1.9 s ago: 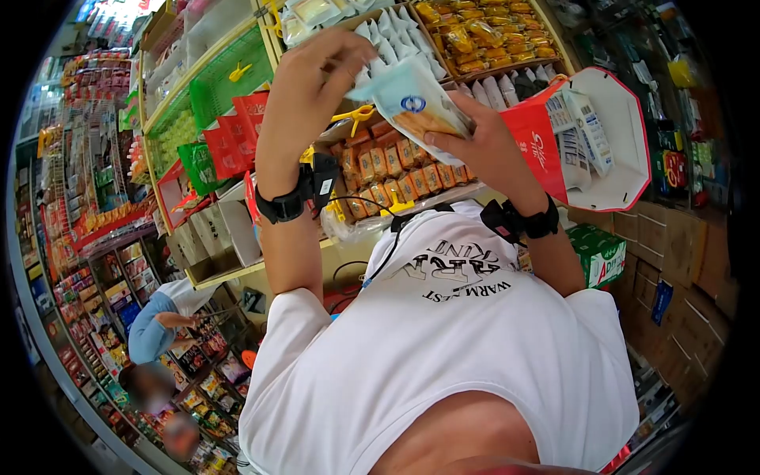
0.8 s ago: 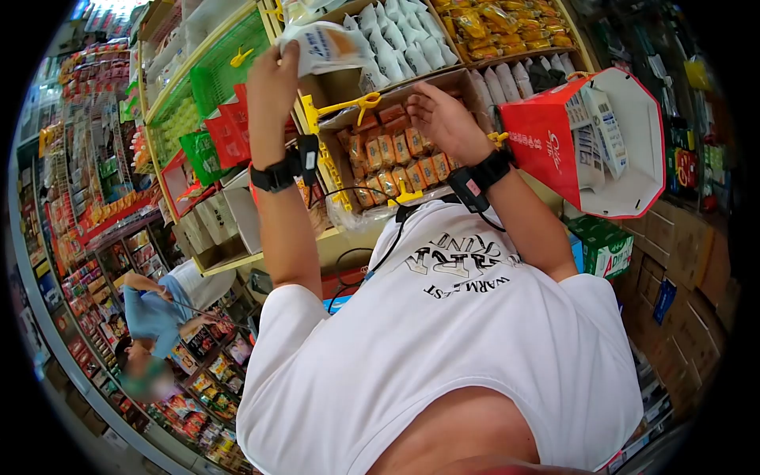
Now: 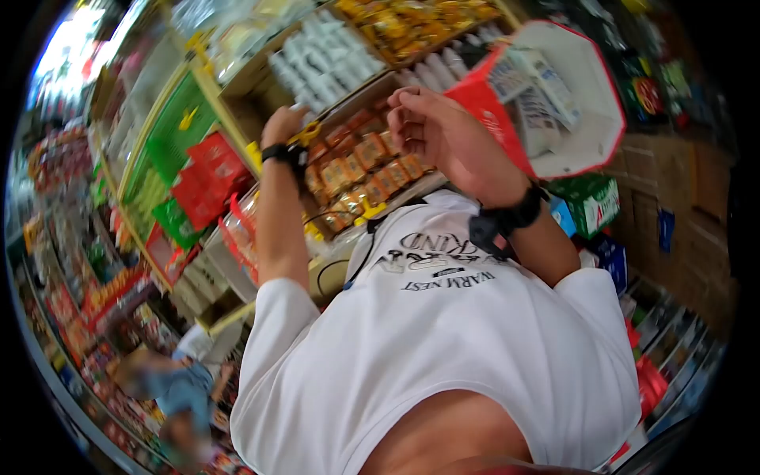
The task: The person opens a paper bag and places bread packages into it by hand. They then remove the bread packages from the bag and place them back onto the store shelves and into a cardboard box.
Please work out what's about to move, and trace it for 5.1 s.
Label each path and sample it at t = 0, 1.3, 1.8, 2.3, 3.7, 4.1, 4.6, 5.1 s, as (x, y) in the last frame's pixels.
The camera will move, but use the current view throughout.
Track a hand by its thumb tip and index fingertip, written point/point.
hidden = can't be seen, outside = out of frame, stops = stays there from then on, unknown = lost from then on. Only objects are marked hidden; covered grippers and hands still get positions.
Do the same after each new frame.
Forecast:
white and blue bread package: (549, 89) (581, 130) (287, 89) hidden hidden hidden hidden hidden
white and blue bread package: hidden hidden hidden hidden hidden (581, 152) (305, 124) (243, 80)
left hand: (303, 108)/(297, 112) (410, 152)/(405, 74) (274, 136)/(259, 93) (257, 85)/(256, 86) (405, 69)/(402, 50) (394, 65)/(412, 31) (292, 139)/(285, 120) (240, 78)/(238, 87)
right hand: (415, 93)/(400, 102) (635, 80)/(594, 57) (338, 42)/(303, 45) (336, 79)/(335, 79) (525, 106)/(502, 64) (642, 120)/(563, 28) (332, 79)/(303, 101) (373, 86)/(352, 103)

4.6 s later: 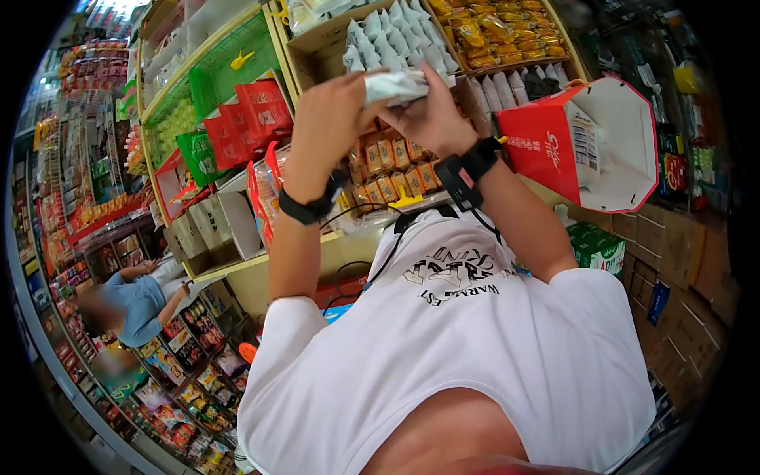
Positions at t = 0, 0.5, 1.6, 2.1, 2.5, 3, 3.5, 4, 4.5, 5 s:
white and blue bread package: (394, 87) (317, 36) hidden hidden hidden hidden hidden hidden hidden hidden
white and blue bread package: hidden hidden hidden (603, 180) (412, 118) (297, 53) (323, 86) (346, 93) (363, 83) (363, 83)
left hand: (385, 93)/(382, 74) (315, 33)/(310, 42) (442, 48)/(434, 38) (514, 78)/(516, 53) (370, 21)/(355, 23) (291, 40)/(281, 49) (322, 77)/(313, 81) (340, 90)/(344, 97) (343, 58)/(349, 54) (411, 120)/(422, 103)
right hand: (429, 57)/(393, 68) (458, 78)/(433, 87) (569, 128)/(576, 127) (639, 180)/(600, 162) (448, 131)/(418, 100) (407, 82)/(403, 88) (369, 83)/(380, 82) (365, 85)/(373, 86) (576, 120)/(565, 108) (548, 128)/(550, 108)

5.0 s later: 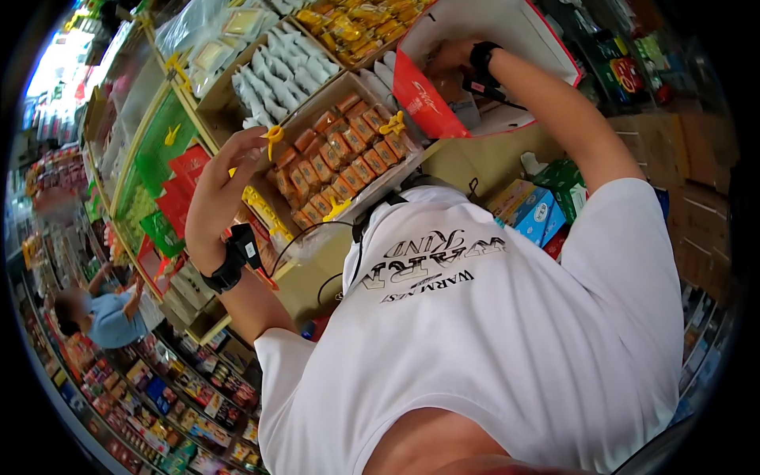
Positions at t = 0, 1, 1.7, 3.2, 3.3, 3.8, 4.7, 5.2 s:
white and blue bread package: hidden (488, 50) (183, 127) hidden hidden hidden hidden hidden
white and blue bread package: hidden hidden hidden hidden hidden (478, 64) (212, 145) (193, 100)
left hand: (252, 151)/(262, 130) (269, 154)/(270, 120) (154, 118)/(154, 122) (241, 142)/(248, 125) (246, 155)/(251, 135) (277, 137)/(286, 115) (188, 98)/(178, 106) (181, 98)/(177, 105)
right hand: (436, 84)/(436, 64) (502, 46)/(498, 36) (261, 89)/(262, 85) (465, 49)/(460, 44) (463, 48)/(461, 44) (504, 36)/(500, 31) (186, 76)/(181, 69) (279, 118)/(276, 116)

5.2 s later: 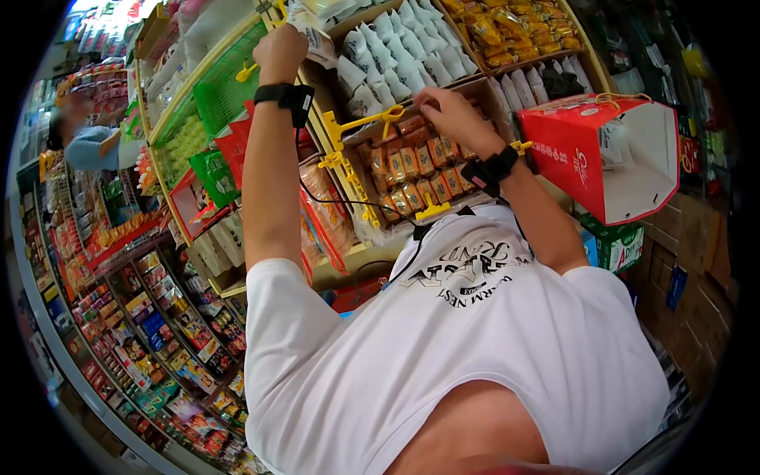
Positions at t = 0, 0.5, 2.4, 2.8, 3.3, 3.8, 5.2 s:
white and blue bread package: (313, 38) (338, 51) hidden hidden hidden hidden hidden
white and blue bread package: hidden hidden hidden (312, 52) (323, 56) (332, 61) (335, 54)
left hand: (299, 30)/(289, 37) (325, 69)/(324, 66) unknown
right hand: (425, 102)/(419, 96) (467, 128)/(461, 121) unknown

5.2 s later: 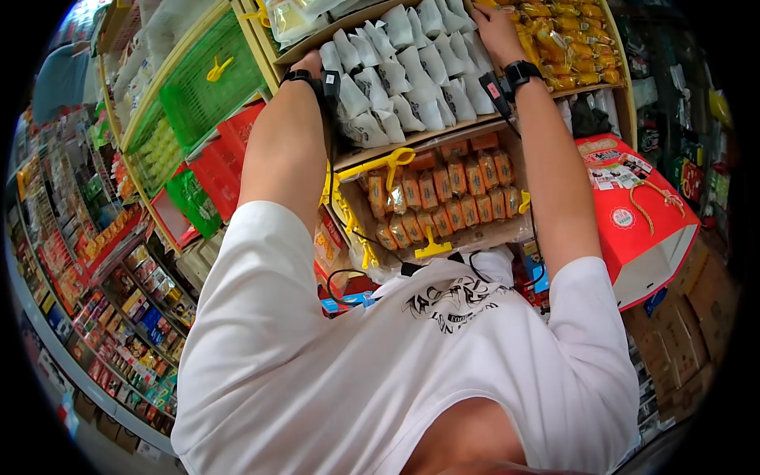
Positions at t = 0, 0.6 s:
left hand: (321, 49)/(314, 53) (320, 75)/(327, 78)
right hand: (472, 9)/(471, 7) (479, 33)/(476, 25)

